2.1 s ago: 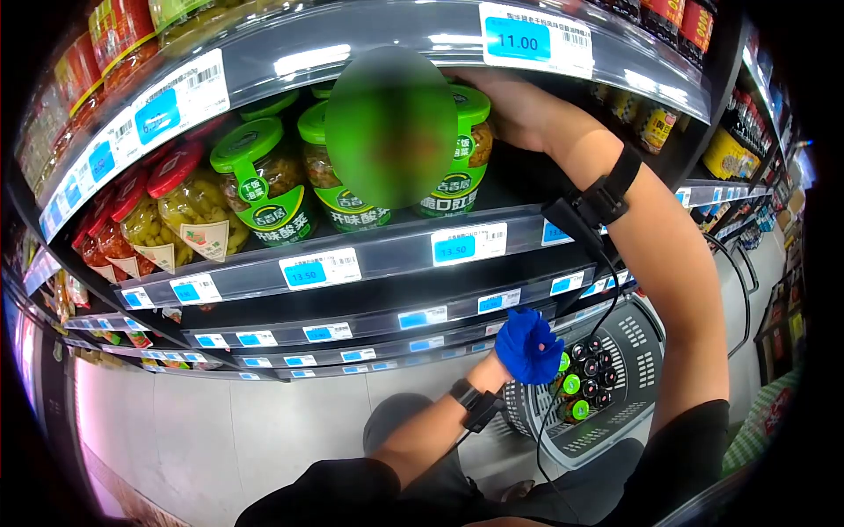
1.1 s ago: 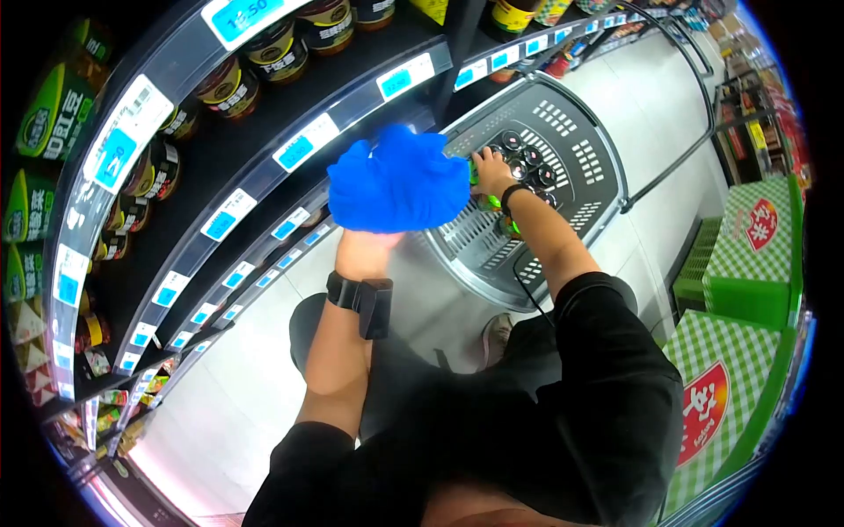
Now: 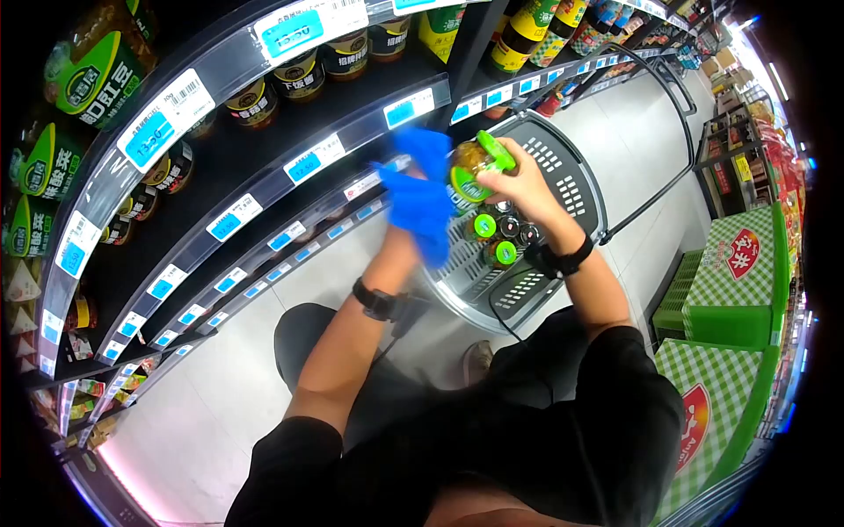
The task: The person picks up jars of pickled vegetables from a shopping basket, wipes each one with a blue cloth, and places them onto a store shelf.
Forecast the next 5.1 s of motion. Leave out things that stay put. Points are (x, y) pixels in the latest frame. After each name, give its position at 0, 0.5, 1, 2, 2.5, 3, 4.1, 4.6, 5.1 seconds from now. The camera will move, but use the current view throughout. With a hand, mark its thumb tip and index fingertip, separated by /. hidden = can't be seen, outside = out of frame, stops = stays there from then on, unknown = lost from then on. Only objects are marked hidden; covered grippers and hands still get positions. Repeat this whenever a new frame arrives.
blue cloth: (419, 195) (430, 245) (434, 236) (434, 213) (415, 230) (427, 269) (436, 243) (426, 249) (399, 238)
green-lidded jar of brown pickles: (476, 169) (468, 229) (463, 213) (469, 218) (458, 226) (448, 225) (464, 212) (456, 202) (468, 200)
left hand: (436, 181)/(436, 159) (471, 244)/(472, 193) (464, 209)/(474, 188) (447, 189)/(450, 176) (437, 204)/(447, 187) (456, 237)/(455, 198) (463, 216)/(467, 188) (475, 265)/(460, 201) (457, 251)/(455, 199)
right hand: (477, 177)/(482, 150) (482, 255)/(471, 186) (476, 246)/(472, 171) (465, 233)/(471, 179) (460, 247)/(462, 190) (452, 266)/(451, 202) (456, 239)/(492, 181) (444, 238)/(479, 178) (465, 251)/(467, 148)

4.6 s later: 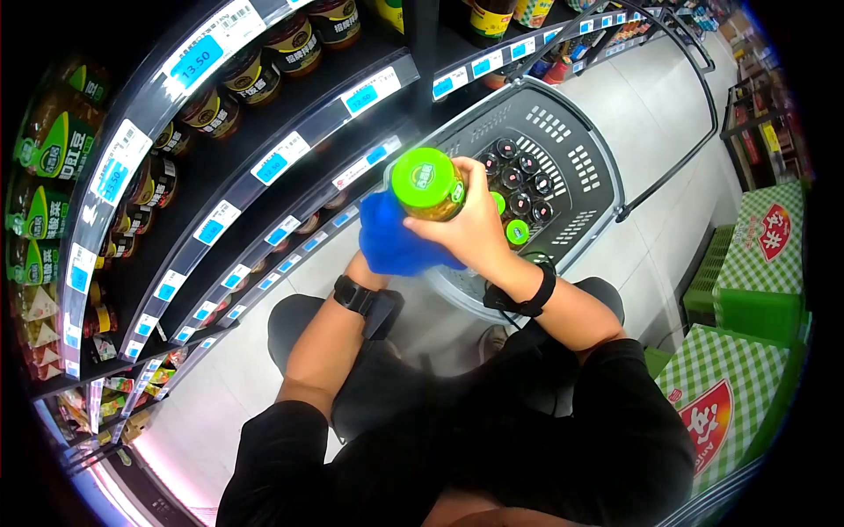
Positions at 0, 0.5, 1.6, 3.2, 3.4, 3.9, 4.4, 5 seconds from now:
blue cloth: (397, 238) (351, 232) (322, 223) (342, 193) (352, 192) (376, 198) (393, 199) (420, 245)
green-lidded jar of brown pickles: (430, 186) (407, 187) outside hidden hidden hidden hidden hidden
green-lidded jar of orange pickles: (494, 204) (494, 204) (494, 204) (494, 204) (494, 204) (472, 205) (471, 188) (456, 199)
left hand: (452, 254)/(434, 184) (412, 243)/(404, 186) (323, 172)/(346, 185) (338, 170)/(366, 155) (339, 173)/(369, 158) (379, 223)/(354, 189) (465, 217)/(439, 155) (427, 186)/(469, 180)
right hand: (411, 227)/(447, 158) (409, 245)/(402, 128) unknown

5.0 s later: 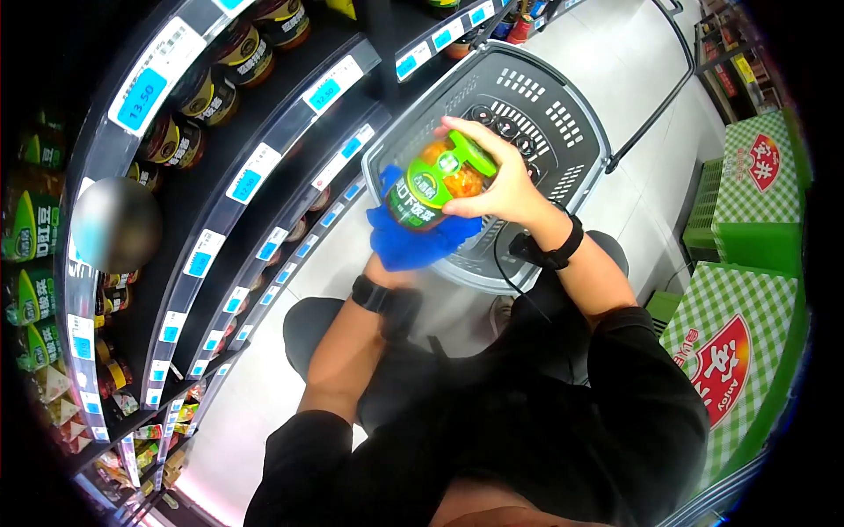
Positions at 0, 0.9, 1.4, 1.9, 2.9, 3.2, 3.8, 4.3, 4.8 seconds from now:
blue cloth: (413, 233) (455, 225) (454, 226) (411, 163) (393, 166) (414, 154) (388, 148) (404, 163) (442, 232)
green-lidded jar of orange pickles: (442, 180) (480, 176) (452, 158) (459, 152) (455, 137) (447, 141) (428, 168) (435, 176) (439, 165)
left hand: (409, 171)/(452, 157) (448, 169)/(472, 165) (476, 191)/(473, 167) (402, 172)/(417, 138) (366, 153)/(394, 131) (415, 157)/(398, 126) (354, 136)/(399, 119) (399, 140)/(401, 156) (427, 156)/(451, 154)
right hand: (449, 208)/(443, 120) (480, 231)/(470, 144) (468, 211)/(461, 139) (443, 211)/(463, 129) (448, 174)/(477, 107) (443, 179)/(467, 114) (438, 207)/(430, 152) (453, 205)/(441, 146) (440, 210)/(459, 135)

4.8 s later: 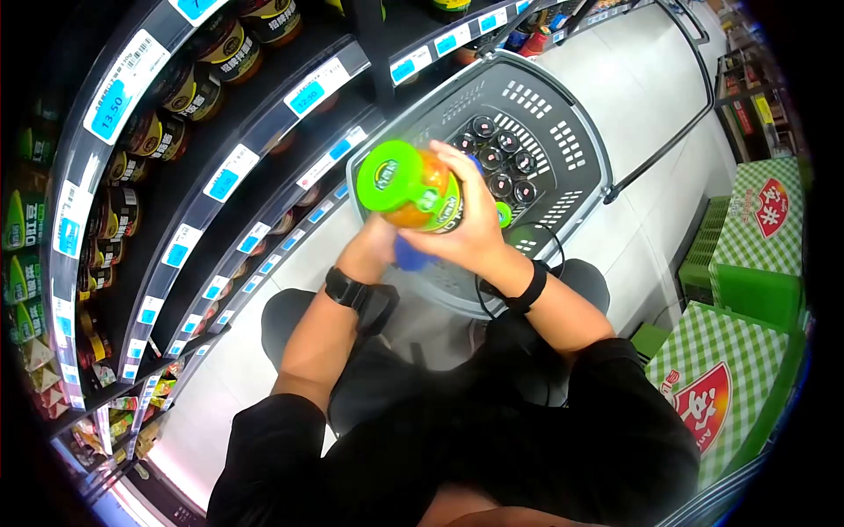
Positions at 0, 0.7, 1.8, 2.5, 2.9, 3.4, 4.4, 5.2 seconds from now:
blue cloth: (413, 253) (352, 195) (319, 233) (315, 250) (314, 250) (277, 241) (342, 179) (303, 180)
green-lidded jar of orange pickles: (410, 187) (244, 176) hidden hidden hidden hidden hidden hidden
left hand: (406, 172)/(433, 170) (339, 139)/(375, 145) (294, 178)/(334, 196) (284, 198)/(333, 212) (285, 196)/(333, 210) (240, 209)/(281, 183) (340, 182)/(351, 160) (292, 151)/(323, 133)
right hand: (410, 232)/(437, 156) (247, 291)/(235, 33) unknown

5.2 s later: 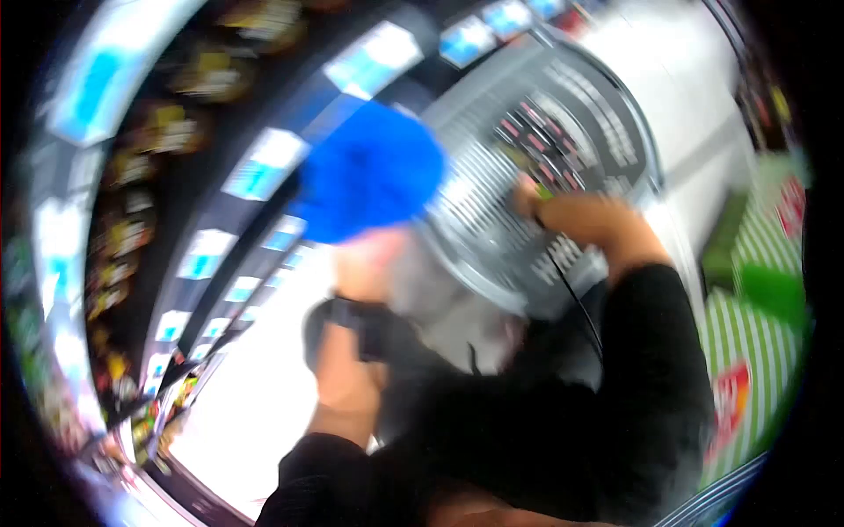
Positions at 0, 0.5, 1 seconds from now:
blue cloth: (369, 174) (332, 195) (352, 213)
green-lidded jar of orange pickles: (533, 198) (524, 216) (458, 186)
left hand: (353, 137)/(394, 115) (321, 163)/(340, 142) (343, 170)/(408, 120)
right hand: (527, 208)/(524, 200) (529, 230)/(522, 208) (579, 263)/(455, 86)

